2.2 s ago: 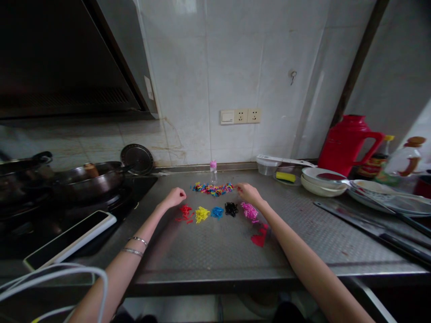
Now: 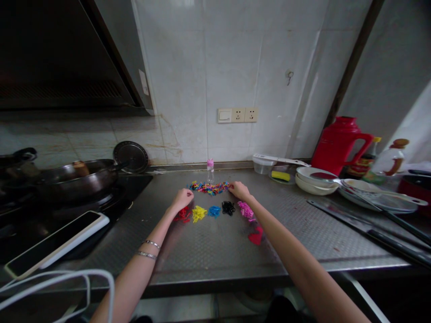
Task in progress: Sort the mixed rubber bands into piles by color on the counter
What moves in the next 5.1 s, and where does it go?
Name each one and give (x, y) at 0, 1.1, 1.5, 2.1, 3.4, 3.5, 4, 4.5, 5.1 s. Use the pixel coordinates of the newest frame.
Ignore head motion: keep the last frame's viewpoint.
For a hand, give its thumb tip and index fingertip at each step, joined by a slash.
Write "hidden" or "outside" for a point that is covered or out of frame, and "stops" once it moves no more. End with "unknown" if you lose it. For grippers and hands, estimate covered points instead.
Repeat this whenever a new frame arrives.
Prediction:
blue rubber band: hidden hidden hidden (189, 188) (213, 194) (213, 194) (214, 195) (214, 201) hidden
right hand: (230, 189)/(229, 188) (220, 200)/(216, 200) (227, 195)/(223, 195) (229, 197)/(224, 196) (214, 202)/(211, 187) (215, 200)/(211, 188) (218, 196)/(215, 189) (227, 200)/(222, 194) (233, 191)/(229, 188)

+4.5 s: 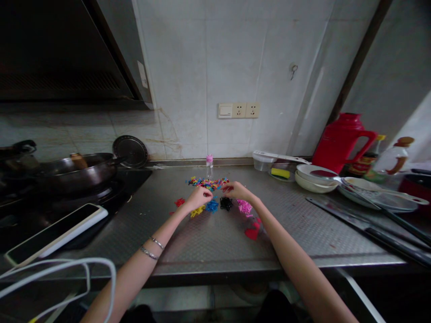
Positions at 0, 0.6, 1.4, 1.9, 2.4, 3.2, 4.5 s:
left hand: (212, 198)/(214, 198) (205, 192)/(206, 194) (208, 188)/(209, 190) (212, 190)/(212, 192) (201, 185)/(203, 186) (192, 183)/(194, 184) (200, 189)/(201, 189)
right hand: (226, 195)/(220, 190) (232, 187)/(227, 184) (235, 188)/(230, 186) (235, 189)/(230, 187) (233, 190)/(228, 187) (222, 187)/(219, 187) (219, 188)/(219, 189)

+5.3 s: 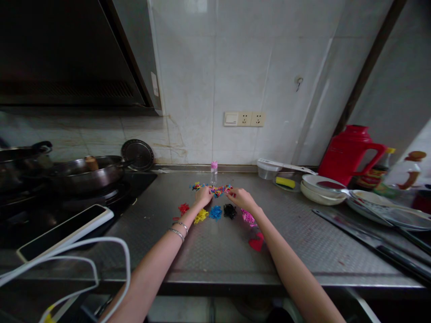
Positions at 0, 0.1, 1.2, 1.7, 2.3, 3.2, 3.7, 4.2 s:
red rubber band: hidden hidden hidden hidden (220, 190) (208, 192) (191, 200) hidden
left hand: (211, 195)/(212, 197) (210, 194)/(211, 196) (202, 200)/(204, 200) (191, 191)/(195, 189) (188, 191)/(192, 189) stops
right hand: (227, 194)/(229, 198) (228, 194)/(229, 197) (230, 195)/(228, 194) (224, 193)/(218, 193) (221, 192)/(218, 191) (209, 196)/(206, 193) (196, 204)/(188, 201) (230, 193)/(225, 190)

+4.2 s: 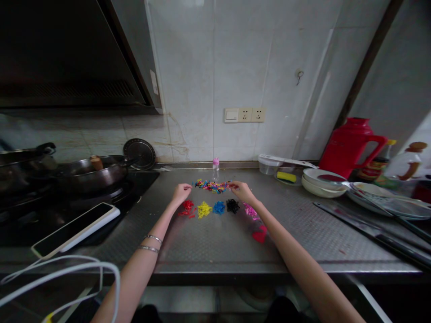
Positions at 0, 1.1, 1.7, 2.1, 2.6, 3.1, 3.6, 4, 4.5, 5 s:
pale pink rubber band: hidden hidden hidden hidden hidden (228, 185) (243, 188) (253, 192) (263, 202) (262, 205)
left hand: (190, 190)/(193, 188) (213, 191)/(214, 192) (205, 195)/(205, 196) (201, 196)/(202, 196) (192, 189)/(193, 189) (190, 190)/(192, 189) (190, 191)/(192, 191) (193, 192)/(195, 191) (203, 190)/(202, 189) (204, 188)/(204, 189)
right hand: (232, 189)/(227, 186) (243, 190)/(238, 187) (242, 191)/(238, 188) (243, 190)/(239, 188) (230, 189)/(230, 187) (228, 188)/(228, 184) (247, 197)/(241, 189) (260, 201)/(253, 194) (269, 209)/(262, 204) (269, 211)/(262, 207)

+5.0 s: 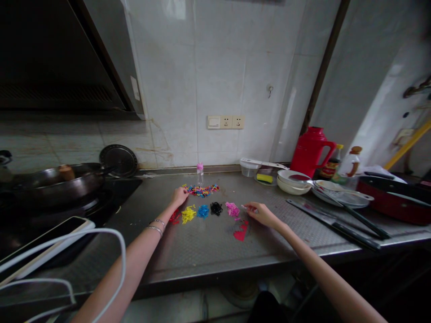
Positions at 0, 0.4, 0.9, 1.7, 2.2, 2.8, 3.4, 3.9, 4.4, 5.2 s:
yellow rubber band: hidden (188, 191) (188, 192) (186, 208) hidden hidden hidden hidden hidden hidden
left hand: (189, 193)/(189, 195) (188, 193)/(189, 195) (188, 192)/(189, 194) (186, 207)/(186, 208) (182, 199)/(182, 202) (177, 198)/(179, 199) (173, 198)/(176, 197) (173, 199)/(174, 198) (175, 191)/(174, 191) (176, 190)/(178, 192)
right hand: (249, 212)/(243, 208) (250, 212)/(244, 208) (249, 211)/(244, 209) (243, 201)/(237, 197) (223, 191)/(221, 190) (219, 190)/(216, 188) (202, 195)/(196, 192) (198, 201)/(191, 199) (206, 194)/(202, 192) (218, 192)/(216, 190)

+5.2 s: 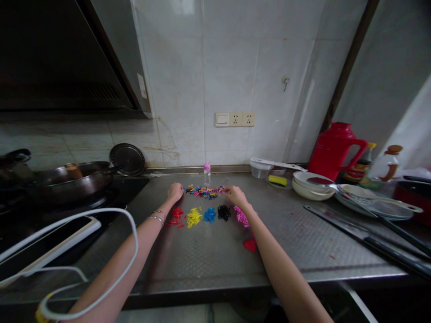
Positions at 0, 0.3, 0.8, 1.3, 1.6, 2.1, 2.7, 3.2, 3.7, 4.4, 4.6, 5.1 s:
blue rubber band: (184, 190) (189, 187) (210, 209) hidden hidden hidden hidden hidden hidden hidden hidden hidden
red rubber band: hidden hidden hidden hidden hidden hidden hidden hidden (194, 193) (183, 199) (180, 202) (179, 201)
left hand: (182, 190)/(183, 192) (188, 187)/(189, 188) (208, 209)/(211, 211) (197, 195)/(199, 196) (196, 196)/(199, 196) (193, 195)/(197, 195) (190, 196)/(193, 192) (191, 197)/(193, 196) (195, 194)/(195, 196) (183, 198)/(184, 200) (179, 203)/(180, 204) (180, 198)/(177, 204)
right hand: (226, 194)/(223, 192) (229, 194)/(225, 192) (229, 195)/(225, 193) (223, 196)/(220, 194) (219, 194)/(218, 194) (219, 192)/(215, 190) (201, 206)/(193, 199) (219, 192)/(214, 190) (219, 196)/(215, 193) (225, 195)/(221, 193) (227, 194)/(224, 192) (222, 192)/(220, 189)

